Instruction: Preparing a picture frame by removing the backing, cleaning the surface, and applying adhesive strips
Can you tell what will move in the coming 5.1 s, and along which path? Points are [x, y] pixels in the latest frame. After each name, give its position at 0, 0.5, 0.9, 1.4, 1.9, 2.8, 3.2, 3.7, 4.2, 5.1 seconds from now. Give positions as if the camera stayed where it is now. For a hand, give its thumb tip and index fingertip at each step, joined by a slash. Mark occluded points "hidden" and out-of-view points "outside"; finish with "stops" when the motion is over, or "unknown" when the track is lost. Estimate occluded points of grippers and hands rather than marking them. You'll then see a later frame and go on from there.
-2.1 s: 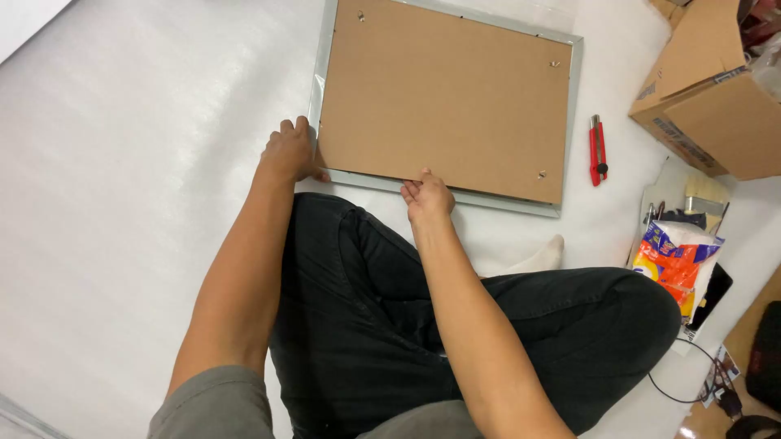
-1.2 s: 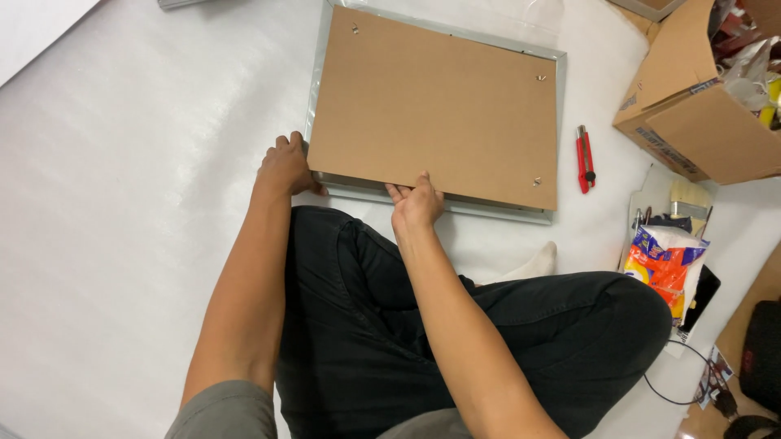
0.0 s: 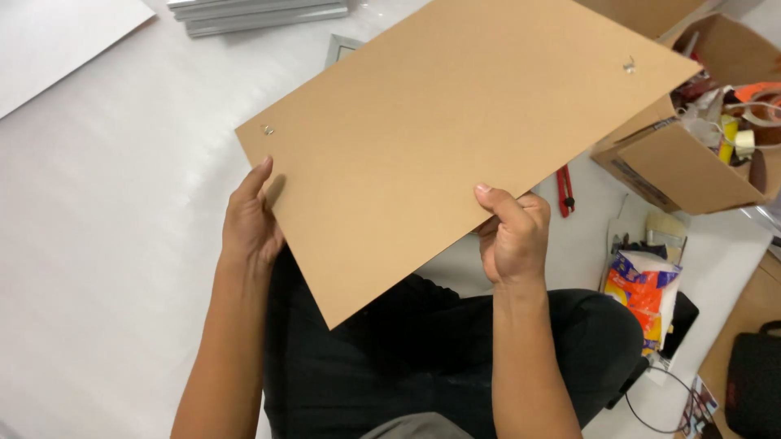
brown backing board: [439, 128] [196, 205] [12, 312] outside [27, 414] [5, 349] stops
left hand: [264, 159]/[268, 170] [138, 365]/[169, 330] [146, 415]/[147, 408] outside outside [384, 156]/[332, 132] [390, 168]/[331, 131] [390, 172]/[333, 129] [389, 173]/[336, 132] [391, 180]/[328, 142]
right hand: [485, 188]/[484, 181] [158, 227]/[184, 259] outside [55, 394]/[79, 358] [347, 261]/[336, 248] [486, 185]/[512, 174] [462, 189]/[505, 176] [466, 191]/[506, 184] [471, 194]/[505, 189] [463, 203]/[499, 193]

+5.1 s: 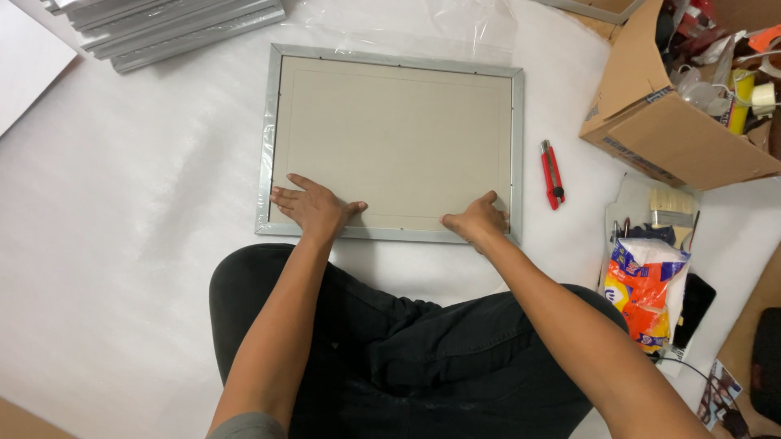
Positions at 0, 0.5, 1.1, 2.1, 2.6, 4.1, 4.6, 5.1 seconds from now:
beige paper mat sheet: [392, 143] [392, 143] [395, 146] [399, 150] [361, 142] hidden [179, 227] [179, 227]
left hand: [364, 206]/[291, 177] [359, 206]/[289, 178] [346, 173]/[275, 174] [305, 180]/[296, 169] [243, 190]/[231, 172] unknown
right hand: [445, 220]/[485, 201] [438, 226]/[485, 204] [442, 224]/[486, 205] [486, 205]/[508, 204] [493, 178]/[508, 194] [467, 206]/[477, 201] [470, 214]/[478, 205] [461, 209]/[468, 198]

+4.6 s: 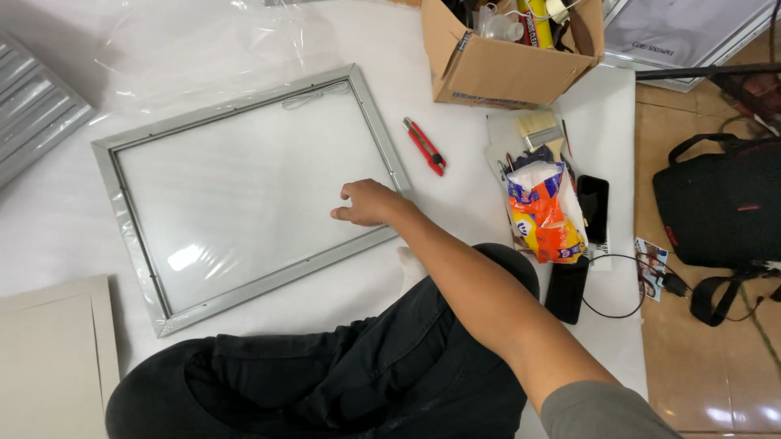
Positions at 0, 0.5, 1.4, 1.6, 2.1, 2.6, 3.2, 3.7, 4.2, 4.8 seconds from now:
white tissue: hidden hidden hidden hidden hidden [558, 195] [557, 188] [568, 180] [364, 147] [271, 188]
right hand: [337, 214]/[348, 200] [326, 213]/[334, 197] [326, 121]/[320, 98] [323, 123]/[319, 107] [395, 159]/[389, 153] [571, 204]/[573, 197] [564, 197]/[566, 191] [589, 166]/[589, 163] [363, 114]/[357, 113] [279, 143]/[276, 147]

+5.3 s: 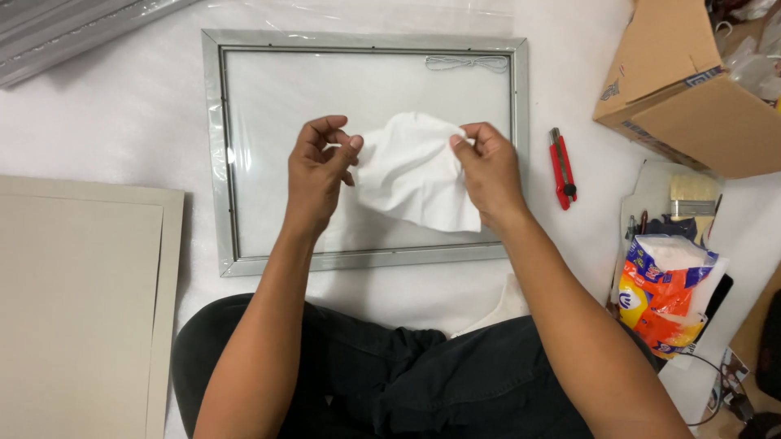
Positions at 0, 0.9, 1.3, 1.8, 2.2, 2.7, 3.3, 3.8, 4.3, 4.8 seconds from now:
white tissue: [415, 171] [488, 136] [456, 161] [427, 174] [384, 197] [409, 161] [410, 164] [405, 154] [403, 151] [416, 193]
left hand: [361, 140]/[343, 125] [328, 158]/[327, 161] [340, 139]/[328, 119] [402, 173]/[399, 160] [380, 201]/[391, 190] [359, 158]/[349, 120] [353, 143]/[347, 118] [349, 141]/[346, 121] [351, 151]/[351, 150] [339, 154]/[320, 133]
right hand: [455, 139]/[453, 132] [540, 105]/[534, 93] [476, 138]/[473, 111] [464, 148]/[457, 124] [422, 203]/[407, 148] [453, 139]/[465, 100] [452, 146]/[449, 119] [443, 155]/[445, 118] [449, 157]/[449, 152] [448, 175]/[453, 163]

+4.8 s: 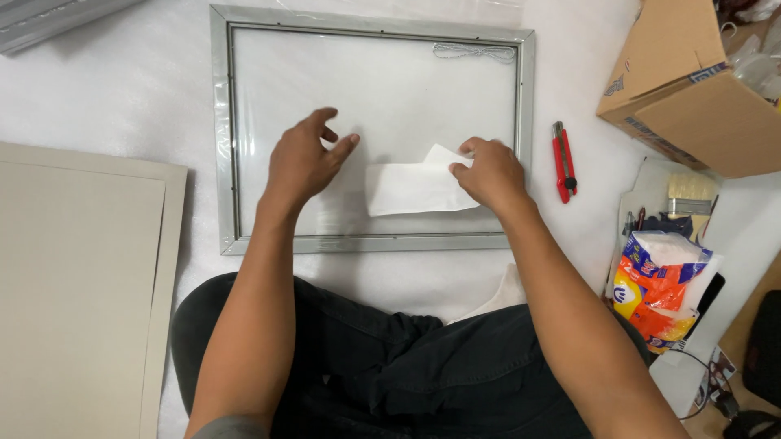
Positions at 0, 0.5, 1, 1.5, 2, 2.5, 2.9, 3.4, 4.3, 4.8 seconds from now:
white tissue: [421, 184] [349, 191] [292, 139] [333, 78] [263, 163] [251, 185] [258, 154] [283, 56] [259, 78] [298, 98]
left hand: [348, 140]/[329, 118] [207, 92]/[167, 84] [149, 69]/[137, 69] [145, 60]/[136, 60] [157, 62]/[146, 63] [158, 63]/[144, 61] [163, 64]/[148, 62] [165, 55]/[151, 63] [163, 61]/[147, 61] [182, 70]/[163, 70]
right hand: [453, 167]/[458, 155] [328, 221]/[339, 181] [295, 158]/[286, 142] [308, 131]/[310, 95] [275, 200]/[239, 180] [269, 205]/[236, 196] [268, 183]/[257, 174] [276, 91]/[267, 62] [226, 14]/[235, 9] [296, 136]/[285, 95]

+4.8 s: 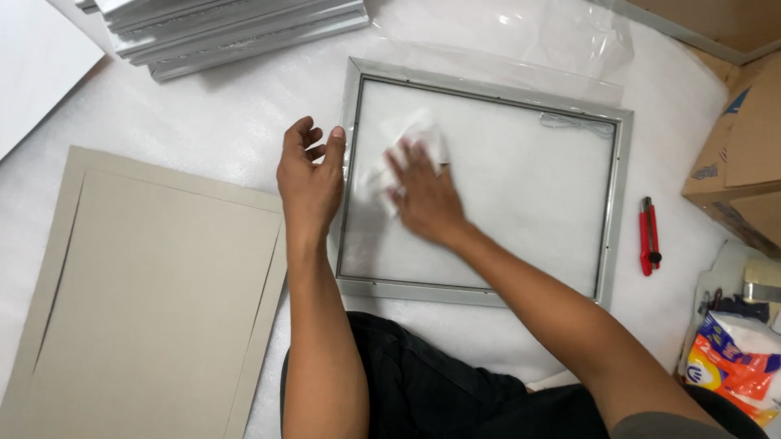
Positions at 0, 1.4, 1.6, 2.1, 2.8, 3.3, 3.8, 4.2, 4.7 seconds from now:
white tissue: [406, 159] [568, 243] [581, 232] [546, 221] [513, 202] [532, 225] [547, 210] [544, 208] [537, 230]
left hand: [340, 136]/[311, 129] [565, 257]/[553, 206] [565, 244]/[551, 216] [536, 225]/[526, 228] [515, 199]/[507, 209] [511, 209]/[499, 211] [524, 226]/[535, 189] [526, 216]/[534, 189] [526, 223]/[526, 208]
right hand: [398, 192]/[395, 155] [627, 214]/[573, 208] [614, 221]/[579, 208] [565, 218]/[583, 209] [543, 229]/[531, 224] [555, 232]/[550, 219] [558, 226]/[558, 213] [557, 227]/[576, 185] [546, 234]/[549, 222]

